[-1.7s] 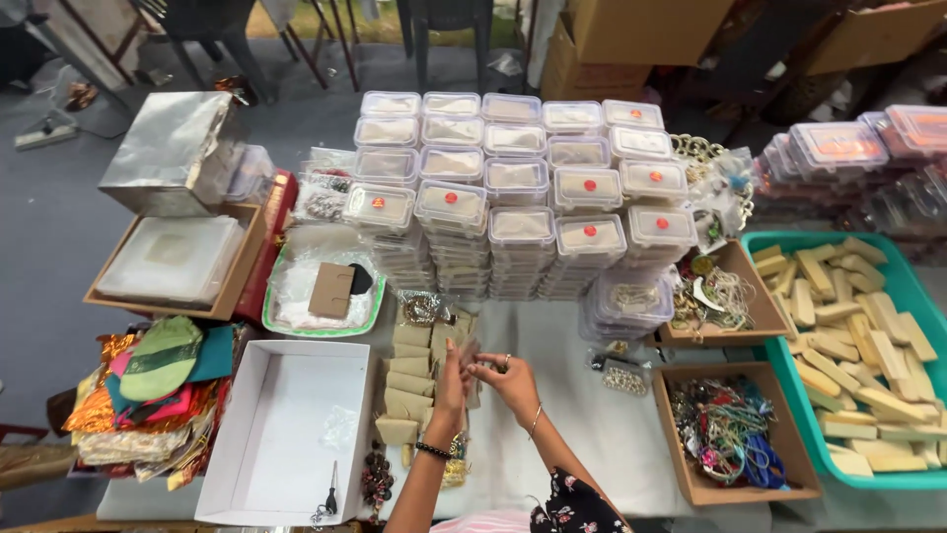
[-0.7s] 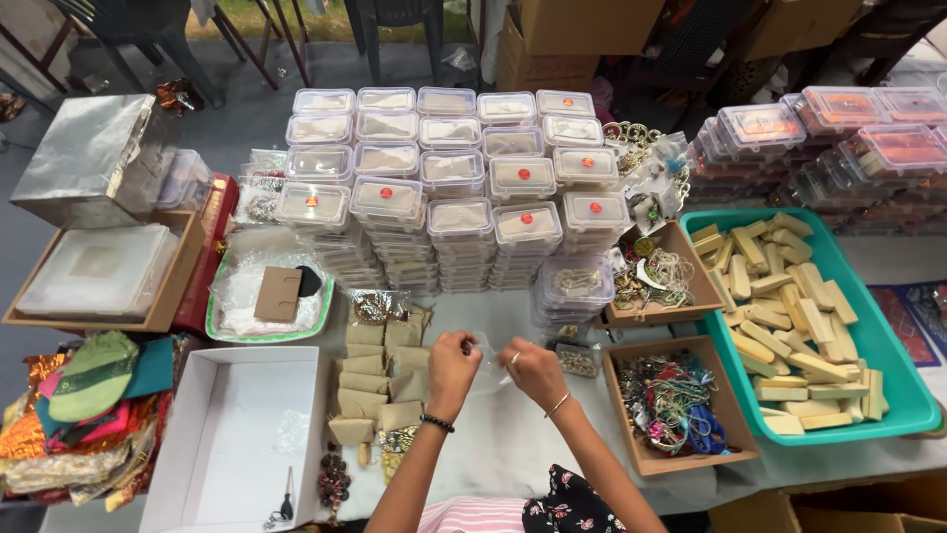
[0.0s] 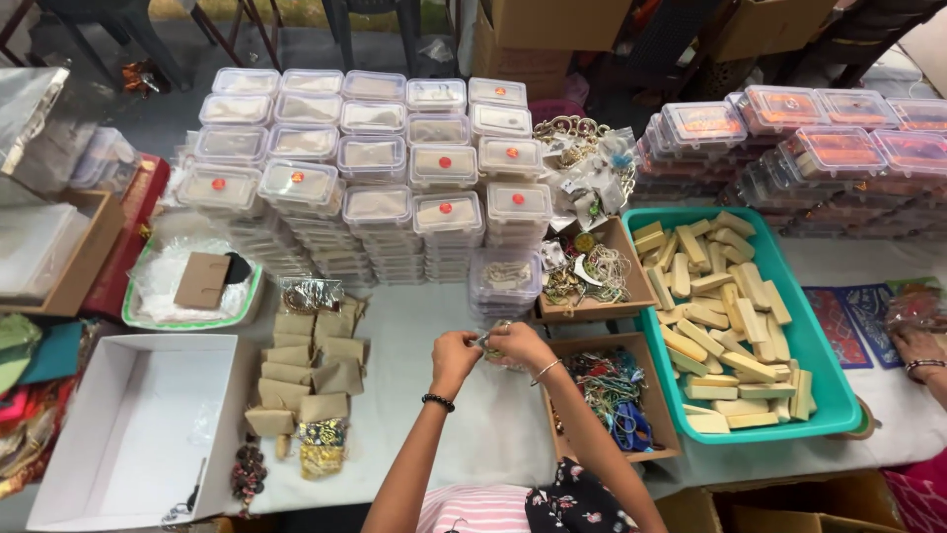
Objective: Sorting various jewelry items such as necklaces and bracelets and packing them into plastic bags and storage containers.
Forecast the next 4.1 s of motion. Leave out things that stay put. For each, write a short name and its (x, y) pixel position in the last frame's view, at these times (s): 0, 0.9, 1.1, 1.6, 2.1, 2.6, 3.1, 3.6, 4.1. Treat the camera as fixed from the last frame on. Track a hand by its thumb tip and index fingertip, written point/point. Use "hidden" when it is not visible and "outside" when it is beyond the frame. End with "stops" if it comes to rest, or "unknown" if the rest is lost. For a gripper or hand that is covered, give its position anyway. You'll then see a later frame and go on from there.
clear plastic bag: (485, 352) (459, 379) (463, 371) (439, 330) (423, 319) (407, 315) (390, 299) (427, 304) (433, 391)
coiled green beaded necklace: (499, 329) (474, 384) (470, 378) (447, 362) (427, 344) (398, 332) (423, 325) (445, 319) (452, 370)
left hand: (476, 349)/(475, 336) (443, 403)/(450, 405) (439, 397)/(440, 395) (421, 346)/(402, 336) (396, 332)/(397, 321) (374, 320)/(379, 310) (406, 339)/(381, 298) (428, 322)/(427, 306) (398, 412)/(405, 375)
right hand: (489, 344)/(485, 342) (461, 365)/(447, 341) (451, 360)/(448, 347) (475, 322)/(481, 308) (470, 318)/(467, 308) (442, 313)/(438, 303) (409, 305)/(394, 277) (457, 312)/(462, 303) (464, 403)/(460, 401)

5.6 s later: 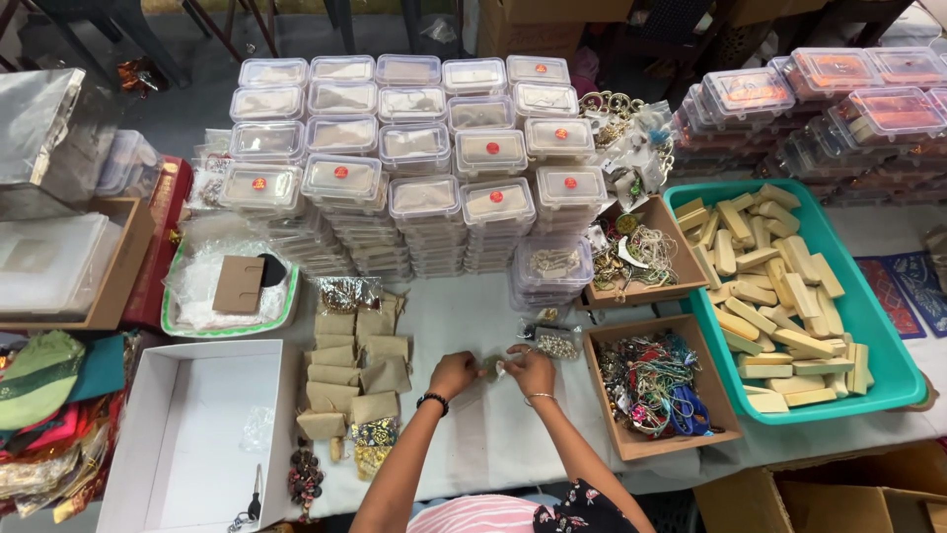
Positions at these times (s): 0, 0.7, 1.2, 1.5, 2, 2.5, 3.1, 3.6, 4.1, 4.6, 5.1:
clear plastic bag: (490, 379) (487, 373) (496, 367) (490, 368) (490, 360) (491, 367) (483, 361) (487, 350) (487, 360) (510, 358) (516, 364)
coiled green beaded necklace: (493, 366) (498, 349) (501, 341) (495, 341) (490, 347) (490, 347) (490, 347) (490, 347) (496, 353) (510, 358) (523, 363)
left hand: (485, 374)/(473, 368) (487, 369)/(482, 359) (470, 389)/(476, 358) (487, 377)/(511, 366) (480, 386)/(500, 370) (475, 393)/(485, 380) (476, 388)/(472, 386) (478, 367)/(461, 365) (482, 368)/(473, 368) (502, 382)/(510, 361) (508, 371)/(507, 358)
right hand: (501, 363)/(509, 352) (507, 342)/(506, 341) (502, 334)/(505, 337) (494, 333)/(492, 335) (507, 345)/(505, 325) (499, 419)/(498, 383) (496, 379)/(497, 369) (495, 382)/(492, 376) (496, 356)/(496, 354) (503, 365)/(499, 357) (524, 369)/(523, 359)

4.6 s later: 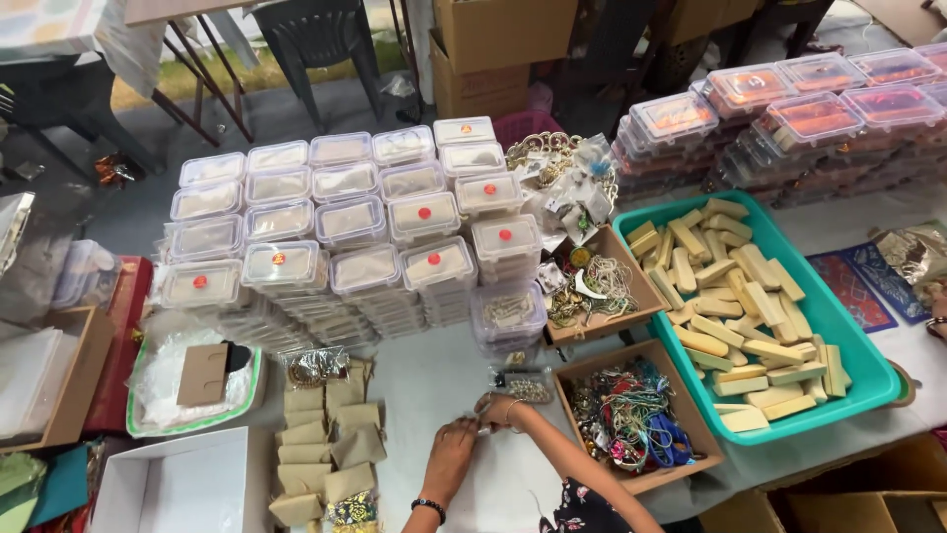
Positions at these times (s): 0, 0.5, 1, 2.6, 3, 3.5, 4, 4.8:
clear plastic bag: (482, 413) (487, 421) (526, 415) (539, 398) stops
coiled green beaded necklace: (473, 419) (488, 422) (528, 416) (540, 399) stops
silver beaded necklace: hidden hidden hidden hidden (621, 394) (670, 371) (617, 353) (605, 379)
left hand: (471, 444)/(476, 420) (477, 430)/(476, 417) (517, 411)/(509, 403) (517, 435)/(516, 428) (620, 410)/(616, 384) (637, 401)/(634, 398) (568, 361)/(602, 374) (500, 389)/(517, 394)
right hand: (479, 420)/(475, 411) (495, 425)/(493, 415) (535, 418)/(539, 408) (625, 414)/(618, 410) (628, 399)/(629, 393) (706, 374)/(704, 369) (671, 340)/(663, 338) (690, 368)/(687, 363)

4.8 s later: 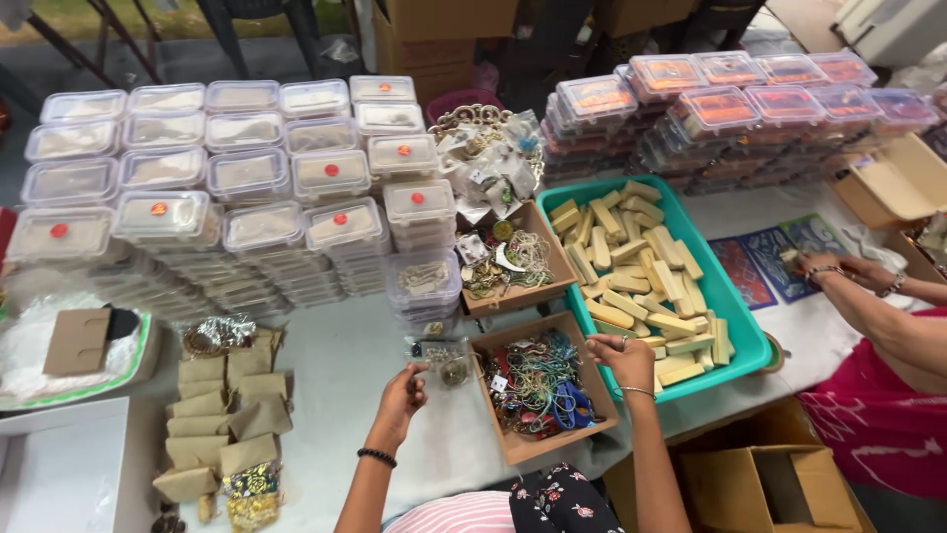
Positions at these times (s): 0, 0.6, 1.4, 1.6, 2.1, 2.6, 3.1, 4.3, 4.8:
silver beaded necklace: (511, 351) (434, 332) (314, 396) (279, 404) (254, 428) (312, 357) (322, 374) hidden hidden
clear plastic bag: hidden hidden hidden hidden hidden hidden (38, 306) (235, 342) (343, 353)
left hand: (409, 361)/(426, 366) (367, 331)/(389, 319) (291, 370)/(316, 391) (256, 384)/(283, 408) (227, 405)/(246, 421) (80, 319)/(77, 317) (65, 306)/(61, 313) (200, 320)/(210, 321) (311, 434)/(315, 407)
right hand: (588, 341)/(587, 336) (473, 355)/(466, 363) (309, 395)/(304, 386) (288, 386)/(283, 381) (283, 410)/(283, 391) (299, 364)/(309, 346) (331, 369)/(327, 361) (265, 323)/(259, 335) (368, 308)/(360, 320)

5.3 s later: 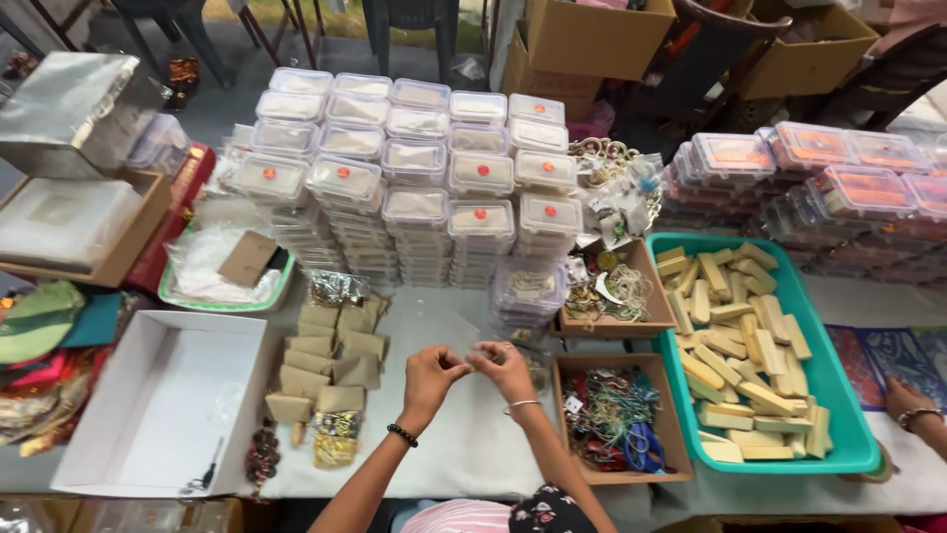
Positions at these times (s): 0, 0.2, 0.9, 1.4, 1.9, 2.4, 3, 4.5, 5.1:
silver beaded necklace: hidden hidden (516, 354) (497, 367) (476, 381) (443, 388) stops
clear plastic bag: (471, 348) (466, 352) (483, 359) (494, 348) (468, 353) (453, 404) stops
left hand: (473, 367)/(454, 370) (476, 363)/(459, 369) (479, 364)/(470, 366) (481, 365)/(471, 366) (450, 370)/(466, 353) (427, 422)/(436, 408) (433, 437)/(436, 430) (442, 444)/(443, 416) (429, 427)/(435, 419)
right hand: (479, 350)/(477, 349) (498, 357)/(502, 354) (507, 356)/(505, 340) (514, 345)/(501, 325) (495, 332)/(494, 330) (482, 425)/(476, 421) (484, 434)/(483, 432) (471, 416)/(483, 410) (466, 435)/(465, 421)

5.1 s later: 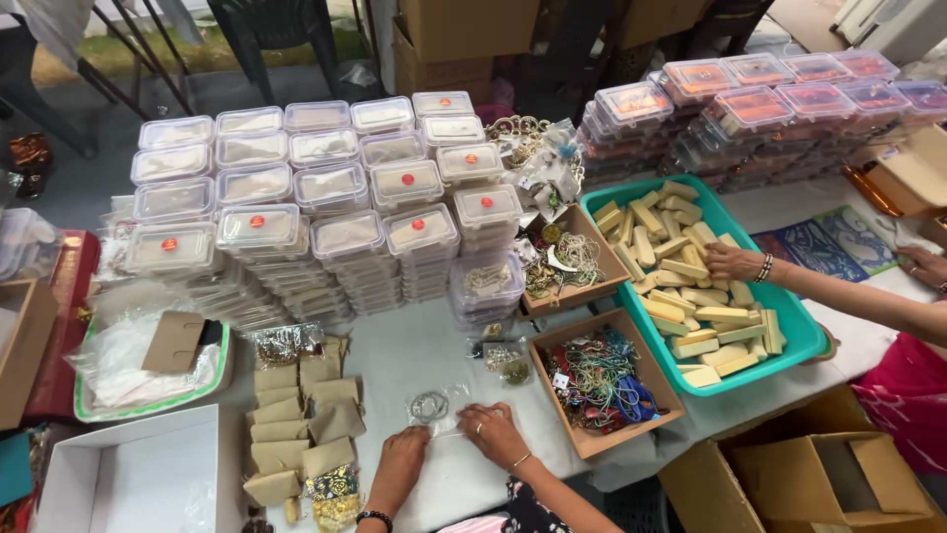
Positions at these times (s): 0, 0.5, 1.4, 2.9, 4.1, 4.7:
silver beaded necklace: (429, 406) (432, 407) (443, 409) (484, 376) (474, 411) (477, 405)
clear plastic bag: (438, 410) (435, 409) (444, 411) (487, 369) (476, 396) (476, 403)
left hand: (423, 445)/(426, 435) (410, 415)/(402, 401) (445, 423)/(435, 412) (419, 375)/(452, 364) (471, 386)/(488, 388) (462, 387)/(478, 381)
right hand: (463, 441)/(458, 427) (458, 396)/(459, 391) (454, 390)/(458, 377) (503, 346)/(485, 350) (474, 374)/(462, 362) (477, 417)/(457, 376)

